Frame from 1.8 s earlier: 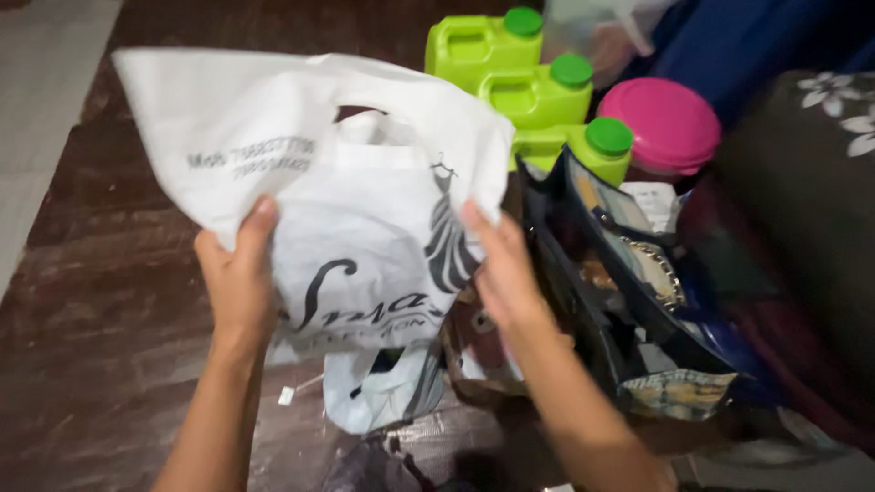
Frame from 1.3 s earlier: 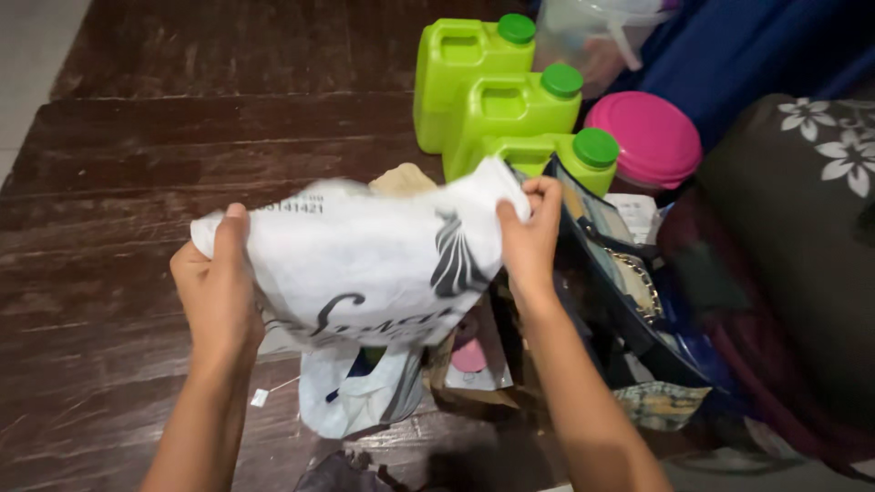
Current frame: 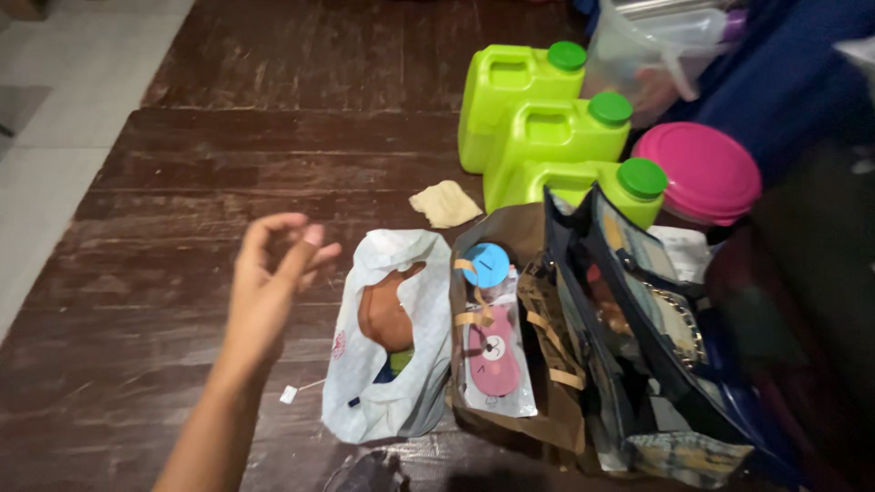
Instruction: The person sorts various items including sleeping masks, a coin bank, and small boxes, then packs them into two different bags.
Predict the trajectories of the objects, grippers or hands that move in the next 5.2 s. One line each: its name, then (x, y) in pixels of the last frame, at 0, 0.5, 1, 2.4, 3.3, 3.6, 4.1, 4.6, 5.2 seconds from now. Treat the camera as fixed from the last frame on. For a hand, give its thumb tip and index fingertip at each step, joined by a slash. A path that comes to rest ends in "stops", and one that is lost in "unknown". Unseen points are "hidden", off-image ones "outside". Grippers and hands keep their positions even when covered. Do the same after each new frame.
white shopping bag with black lettering: (861, 55) hidden hidden outside stops
plaid tote bag with dark lining: (643, 328) (643, 328) (643, 328) (685, 309) (703, 314) (687, 342) (704, 321) (654, 337) (614, 306)
clear plastic bag with red packets: (606, 301) (606, 301) (606, 301) (652, 274) (671, 262) (765, 255) (522, 274) (495, 346) (507, 303)
left hand: (310, 239)/(303, 224) (375, 351)/(363, 345) (481, 335)/(465, 265) (644, 345)/(654, 339) (610, 337)/(631, 328) (627, 332)/(601, 276) (669, 419)/(685, 387) (555, 389)/(552, 351) (576, 324)/(585, 317)
right hand: (687, 217)/(704, 196) (672, 261)/(705, 231) (594, 363)/(638, 296) (672, 330)/(666, 297) (727, 250)/(719, 231) (833, 255)/(824, 237) (558, 260)/(553, 260) (484, 398)/(479, 384) (633, 333)/(677, 272)

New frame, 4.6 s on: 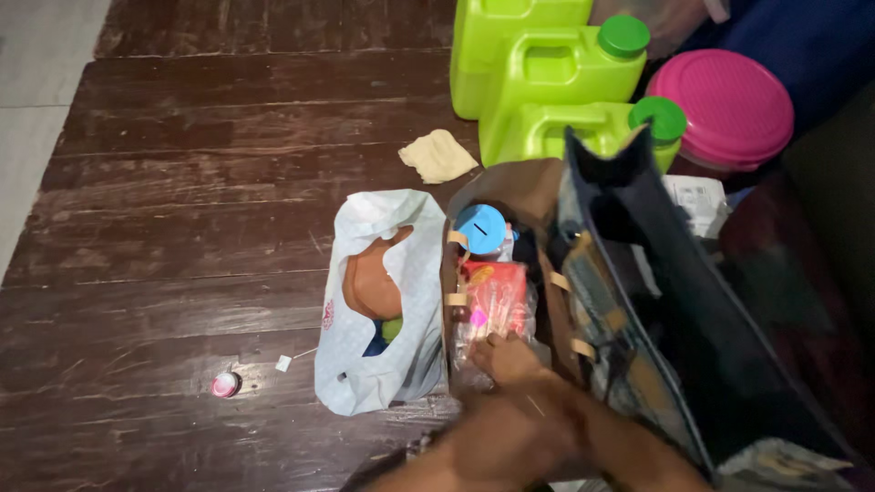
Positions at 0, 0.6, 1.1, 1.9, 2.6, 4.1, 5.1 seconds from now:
plaid tote bag with dark lining: (677, 321) (627, 285) (713, 282) (734, 304) (708, 309) (688, 292) (643, 306)
clear plastic bag with red packets: (492, 314) (503, 280) stops
left hand: (562, 382)/(557, 340) (583, 303)/(593, 294) (591, 333)/(607, 318) (657, 329)/(689, 310) (611, 341)/(618, 330) (633, 146)/(660, 118) (606, 273)/(621, 280)
right hand: (483, 370)/(477, 355) (649, 314)/(701, 238) (823, 335)/(862, 330) (855, 339)/(874, 333) (770, 345)/(774, 306) (788, 350)/(788, 312) (677, 360)/(648, 346)

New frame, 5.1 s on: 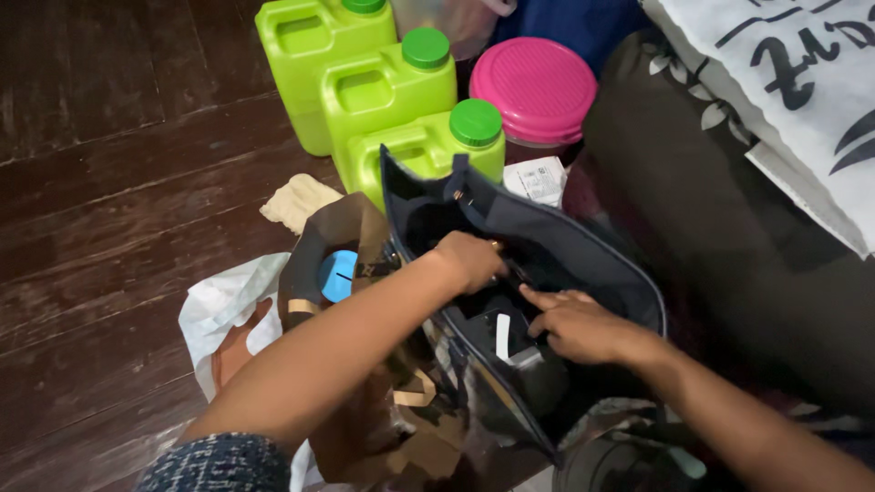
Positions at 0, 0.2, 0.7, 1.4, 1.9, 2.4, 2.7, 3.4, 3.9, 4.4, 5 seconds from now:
plaid tote bag with dark lining: (520, 301) (521, 302) (528, 294) (535, 296) (536, 293) (540, 296) (530, 296) (515, 313) stops
white jewelry box lid: (475, 266) (475, 266) (475, 266) (475, 266) (475, 266) (475, 266) (470, 240) (401, 258) outside outside outside
white jewelry box base with dark lining: hidden hidden hidden hidden hidden hidden hidden (488, 253) (209, 416) (149, 491) outside
left hand: (481, 278)/(499, 279) (460, 284)/(502, 283) (491, 274)/(511, 273) (500, 275)/(514, 272) (500, 301)/(514, 297) (485, 222)/(499, 198) (460, 210)/(487, 189) (346, 222)/(366, 207) (143, 391)/(230, 329) (106, 456)/(182, 391) (89, 466)/(189, 390)
right hand: (562, 343)/(537, 335) (555, 319)/(530, 319) (525, 260)/(526, 253) (546, 244)/(534, 234) (565, 255)/(555, 245) (521, 262)/(508, 240) (477, 276)/(475, 268) (494, 252)/(489, 207) (198, 466)/(226, 328) outside/(137, 409) outside/(138, 410)

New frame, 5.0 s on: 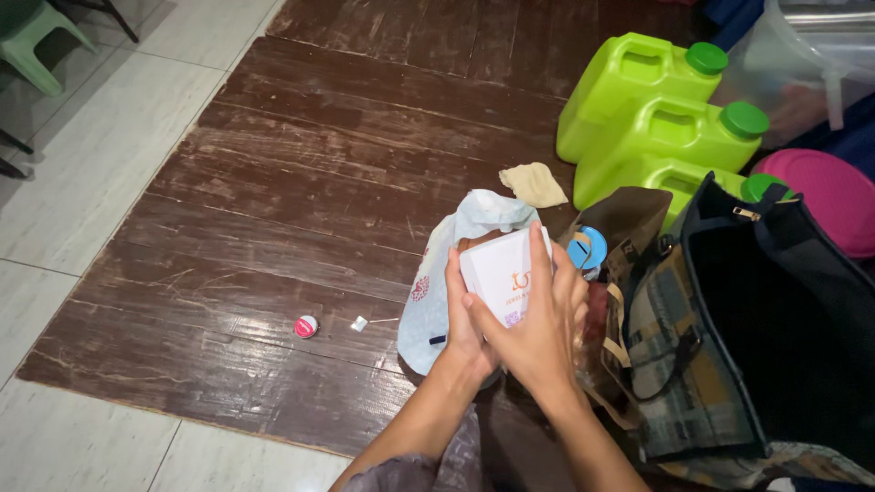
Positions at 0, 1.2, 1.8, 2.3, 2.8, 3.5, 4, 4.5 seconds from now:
white jewelry box lid: (506, 276) (600, 278) (474, 237) (239, 261) (127, 296) (186, 358) (177, 345) (167, 322)
white jewelry box base with dark lining: (502, 286) (535, 309) (441, 298) (241, 306) (123, 302) (222, 326) (218, 320) (186, 299)
small clear pouch of silver jewelry: hidden (526, 316) (452, 277) (305, 247) (209, 270) (202, 293) (234, 309) (239, 302)
left hand: (448, 254)/(518, 246) (482, 268)/(535, 275) (399, 271)/(438, 258) (251, 285)/(276, 273) (166, 318)/(195, 302) (208, 369)/(212, 385) (211, 355)/(194, 378) (225, 301)/(234, 306)
right hand: (468, 306)/(539, 228) (607, 289)/(634, 255) (442, 311)/(459, 257) (297, 271)/(304, 240) (207, 260)/(206, 264) (203, 283)/(195, 284) (239, 294)/(236, 295) (236, 296)/(232, 295)

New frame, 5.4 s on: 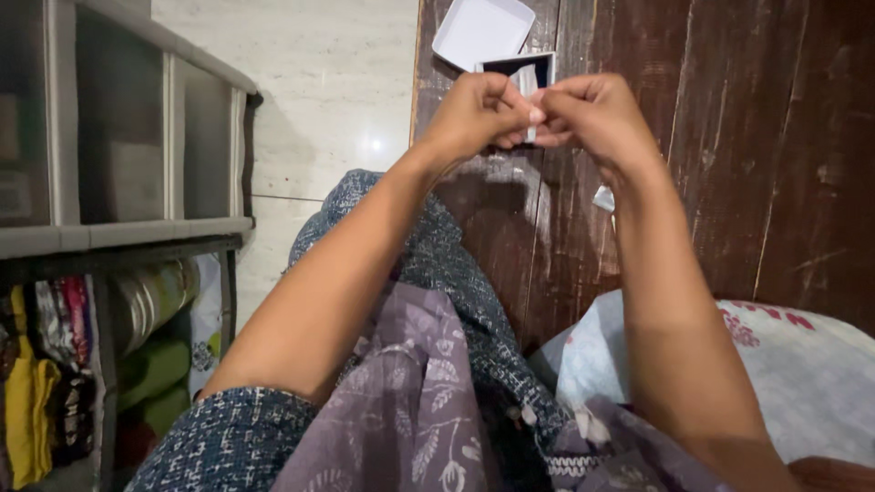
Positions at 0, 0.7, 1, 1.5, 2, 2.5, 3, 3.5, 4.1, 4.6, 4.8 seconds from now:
small clear pouch of silver jewelry: (526, 104) (540, 124) (539, 123) (552, 136) (532, 136) (535, 170) (528, 168) (528, 181) (510, 182) stops
left hand: (536, 115)/(526, 119) (536, 133)/(525, 138) (527, 122)/(511, 125) (542, 137)/(538, 135) (549, 159)/(550, 147) (514, 192)/(539, 135) (501, 167)/(515, 140) (517, 168)/(525, 157) (492, 193)/(504, 158) (500, 192)/(514, 154) (499, 192)/(517, 156)
right hand: (543, 99)/(532, 106) (546, 129)/(543, 137) (546, 128)/(558, 138) (552, 141)/(546, 126) (550, 147)/(543, 134) (546, 162)/(536, 149) (551, 168)/(539, 155) (548, 176)/(532, 157) (540, 186)/(537, 178) stops

